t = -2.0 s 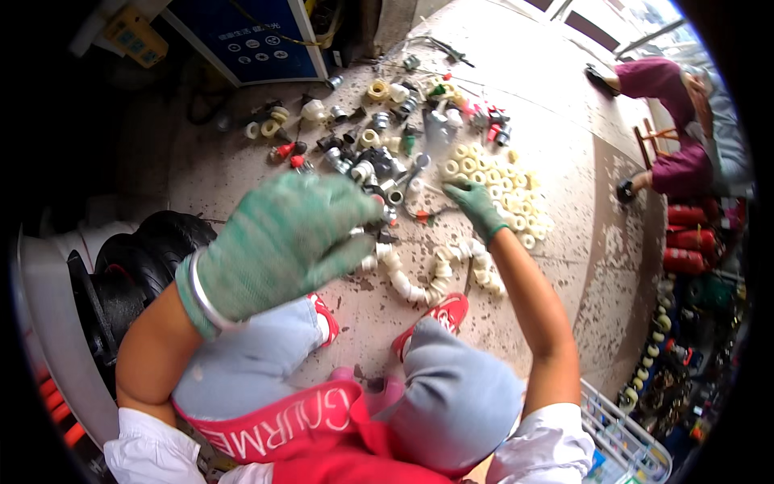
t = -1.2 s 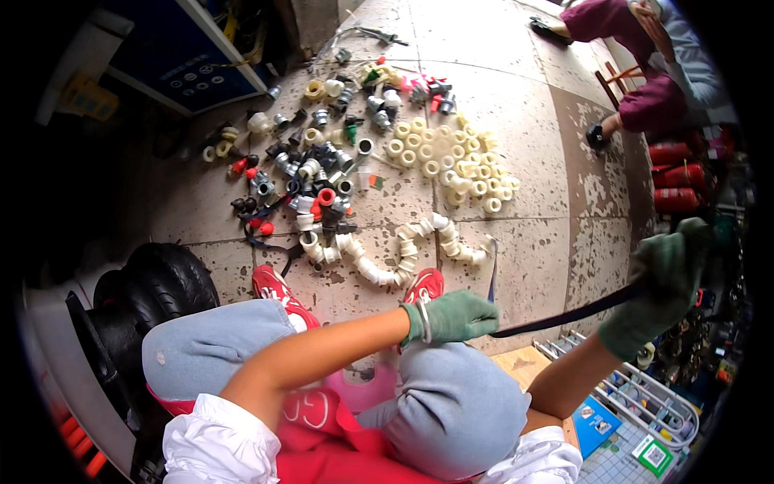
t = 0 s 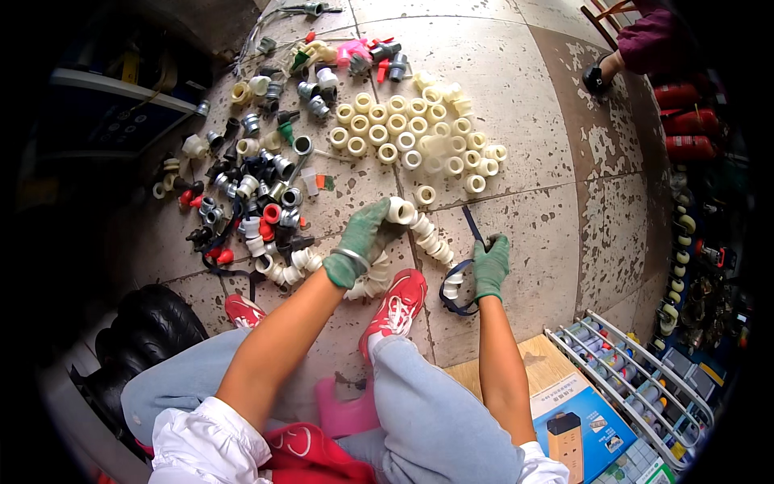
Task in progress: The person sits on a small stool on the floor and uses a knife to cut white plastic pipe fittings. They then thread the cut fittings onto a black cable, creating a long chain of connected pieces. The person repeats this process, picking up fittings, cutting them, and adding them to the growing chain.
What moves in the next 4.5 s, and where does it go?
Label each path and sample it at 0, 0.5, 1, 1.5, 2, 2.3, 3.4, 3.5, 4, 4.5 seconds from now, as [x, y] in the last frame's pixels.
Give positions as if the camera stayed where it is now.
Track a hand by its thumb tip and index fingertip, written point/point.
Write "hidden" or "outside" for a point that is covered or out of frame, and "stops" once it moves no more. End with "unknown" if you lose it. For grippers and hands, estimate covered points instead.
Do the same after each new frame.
dark strap strung with white pipe fittings: [393, 242] [374, 261] [377, 260] [400, 258] [414, 246] [402, 258] [412, 251] [411, 252] [389, 265] [372, 263]
cream plastic pipe fitting: [400, 211] [374, 230] [398, 245] [412, 259] hidden hidden hidden hidden hidden hidden
cream plastic pipe fitting: [426, 194] [426, 194] [426, 194] [426, 194] [427, 197] [418, 213] [414, 265] [424, 247] hidden hidden
off-white plastic pipe fitting: hidden hidden hidden hidden hidden hidden hidden hidden [407, 217] [370, 227]
left hand: [385, 200]/[399, 204] [356, 223]/[376, 225] [386, 243]/[394, 225] [417, 217]/[428, 210] [428, 204]/[431, 193] [403, 204]/[421, 205] [412, 215]/[416, 205] [408, 219]/[410, 208] [402, 222]/[412, 211] [351, 197]/[378, 210]
right hand: [482, 243]/[488, 239] [422, 262]/[424, 255] [414, 258]/[416, 250] [434, 257]/[434, 235] [480, 242]/[479, 236] [468, 239]/[467, 236] [460, 229]/[456, 226] [477, 214]/[478, 211] [417, 245]/[410, 236] [412, 258]/[409, 256]

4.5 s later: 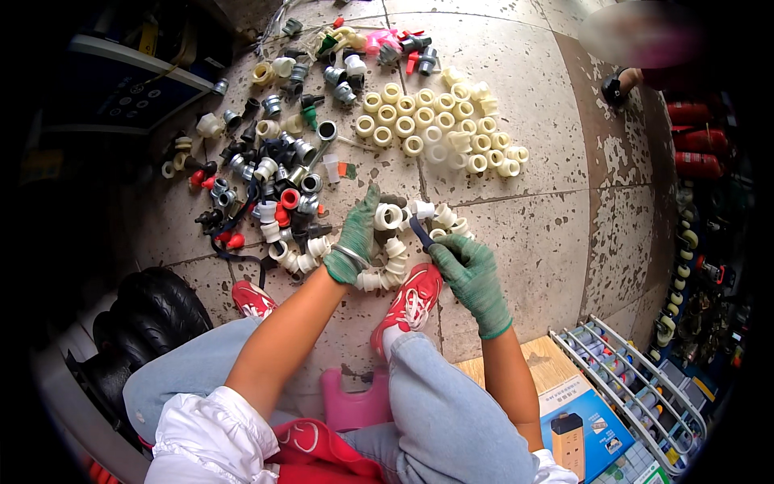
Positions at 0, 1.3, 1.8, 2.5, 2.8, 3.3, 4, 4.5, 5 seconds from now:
off-white plastic pipe fitting: [388, 217] [398, 220] [410, 236] [418, 248] [451, 233] hidden hidden hidden hidden
off-white plastic pipe fitting: hidden hidden hidden hidden hidden [407, 206] [418, 213] [439, 216] hidden
left hand: [371, 186]/[397, 200] [385, 189]/[407, 193] [404, 221]/[409, 198] [416, 192]/[420, 170] [407, 208]/[410, 194] [399, 202]/[414, 199] [423, 224]/[418, 191] [419, 218]/[422, 214] [397, 184]/[402, 175]
right hand: [435, 250]/[431, 248] [429, 246]/[431, 246] [423, 248]/[428, 231] [445, 244]/[434, 245] [471, 191]/[474, 188] [450, 227]/[441, 221] [433, 229]/[435, 221] [436, 247]/[446, 212] [452, 198]/[450, 195]

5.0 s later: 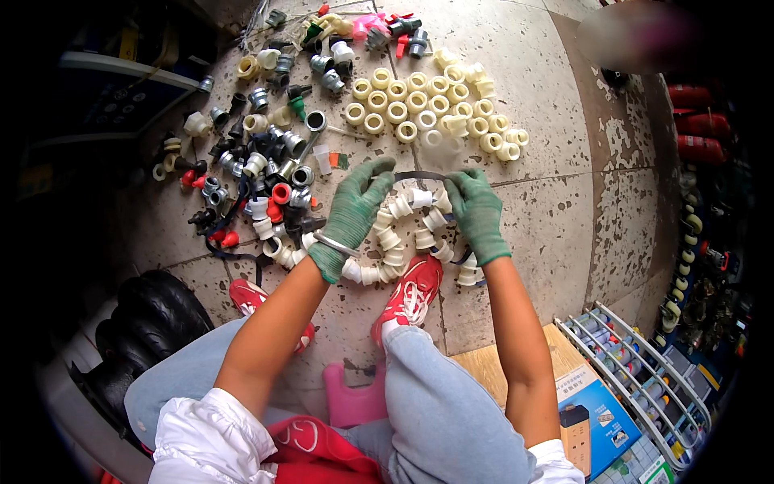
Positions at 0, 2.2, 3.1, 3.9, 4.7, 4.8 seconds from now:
dark strap strung with white pipe fittings: [391, 242] outside outside [278, 482] outside outside
white plastic pipe fitting: hidden [152, 295] hidden [179, 308] [270, 360] [301, 374]
left hand: [389, 174]/[395, 164] [96, 444]/[74, 322] [131, 424]/[132, 376] [92, 411]/[87, 338] [183, 465]/[166, 452] [156, 461]/[143, 450]
right hand: [450, 186]/[447, 182] outside [196, 453]/[170, 410] [210, 451]/[194, 430] outside/[129, 415] outside/[164, 416]

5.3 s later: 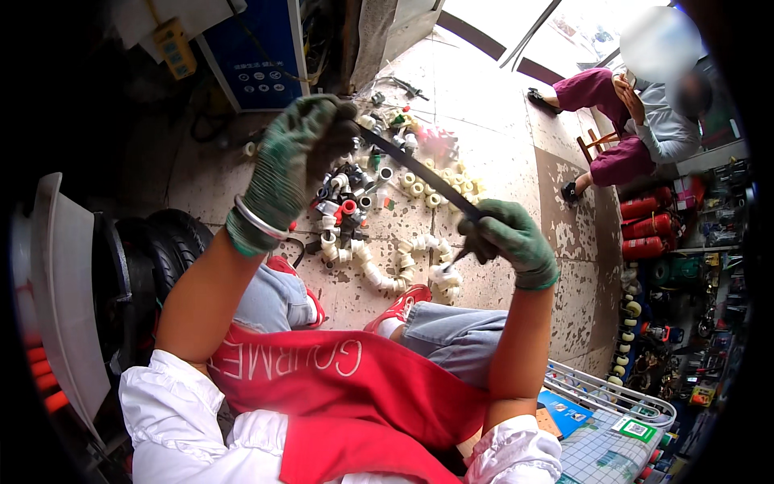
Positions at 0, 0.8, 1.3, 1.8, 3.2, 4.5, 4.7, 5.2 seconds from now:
dark strap strung with white pipe fittings: [405, 266] [441, 308] [439, 273] [430, 250] [446, 258] [440, 258] [439, 257] [445, 250]
white plastic pipe fitting: [445, 277] [640, 306] [546, 326] hidden [515, 303] stops
cream plastic pipe fitting: hidden hidden hidden hidden [433, 221] [444, 236] [446, 238] [463, 243]
cream plastic pipe fitting: hidden hidden hidden hidden hidden [435, 228] [430, 224] [419, 237]
left hand: [321, 102]/[335, 102] [173, 111]/[174, 106] [264, 86]/[267, 81] [405, 171]/[405, 169] [422, 210]/[427, 219] [435, 237]/[437, 237] [427, 226]/[431, 230] [411, 228]/[418, 229]
right hand: [485, 223]/[466, 224] [683, 328]/[675, 288] [560, 311]/[561, 313] [499, 216]/[490, 214] [459, 246]/[459, 244] [435, 260]/[441, 245] [435, 259]/[433, 254] [457, 253]/[458, 251]

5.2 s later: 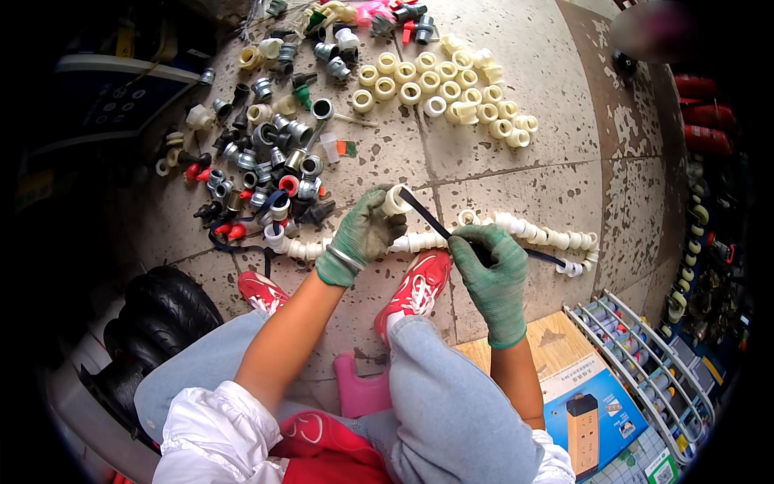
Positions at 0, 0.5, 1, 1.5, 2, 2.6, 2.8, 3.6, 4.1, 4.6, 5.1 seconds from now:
cream plastic pipe fitting: [397, 200] [405, 207] [422, 222] [457, 215] hidden hidden hidden hidden hidden hidden hidden
cream plastic pipe fitting: [362, 100] [362, 100] [362, 100] [356, 100] [399, 185] [424, 209] [416, 215] hidden hidden hidden hidden
cream plastic pipe fitting: [410, 92] [410, 92] [410, 92] [410, 92] [410, 92] [410, 92] [410, 92] [408, 97] [418, 182] [423, 193] [436, 185]
left hand: [377, 190]/[392, 186] [388, 194]/[402, 183] [414, 217]/[419, 203] [363, 106]/[354, 82] [378, 176]/[396, 175] [408, 196]/[420, 182] [406, 195]/[415, 182] [401, 108]/[405, 98] [399, 171]/[413, 174] [406, 178]/[415, 161] [449, 215]/[461, 202]
right hand: [457, 242]/[459, 236] [447, 237]/[448, 234] [438, 237]/[450, 208] [430, 234]/[428, 232] [447, 233]/[447, 226] [441, 232]/[443, 228] [438, 239]/[445, 226] [442, 231]/[438, 220] [456, 224]/[455, 214] [452, 225]/[449, 221] [439, 235]/[458, 193]

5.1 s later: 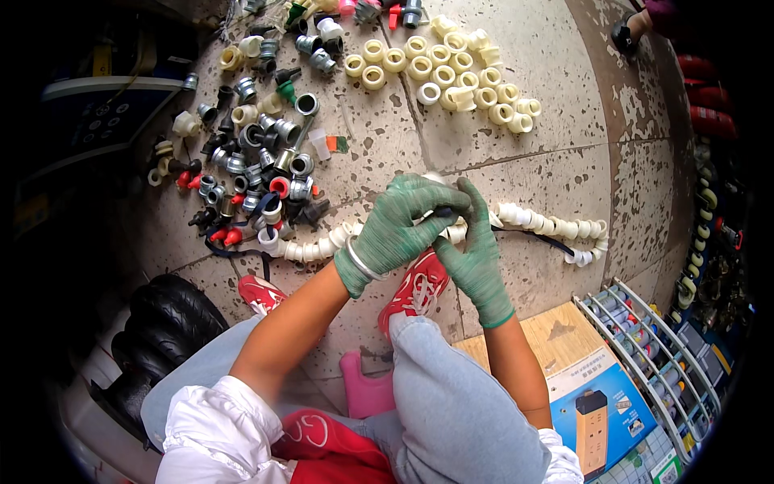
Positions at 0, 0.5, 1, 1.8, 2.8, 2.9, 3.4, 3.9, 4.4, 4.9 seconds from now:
white plastic pipe fitting: [428, 93] [428, 93] [427, 143] [422, 210] [414, 242] [412, 234] [409, 224] [427, 218] hidden hidden
cream plastic pipe fitting: [373, 76] [373, 76] [373, 76] [373, 76] [373, 76] [373, 76] [373, 76] [373, 76] [390, 137] [403, 188]
left hand: [448, 215]/[461, 199] [424, 116]/[423, 91] [417, 144]/[412, 136] [411, 200]/[418, 172] [406, 224]/[404, 213] [397, 277]/[392, 259] [400, 275]/[405, 278] [356, 86]/[376, 65] [388, 136]/[387, 134] [385, 171]/[404, 179]
right hand: [440, 235]/[459, 189] [437, 232]/[428, 223] [459, 222]/[456, 208] [442, 227]/[442, 219] [445, 226]/[447, 212] [439, 234]/[440, 220] [400, 264]/[399, 246] [405, 253]/[403, 245] [434, 233]/[433, 223] [451, 235]/[451, 224]

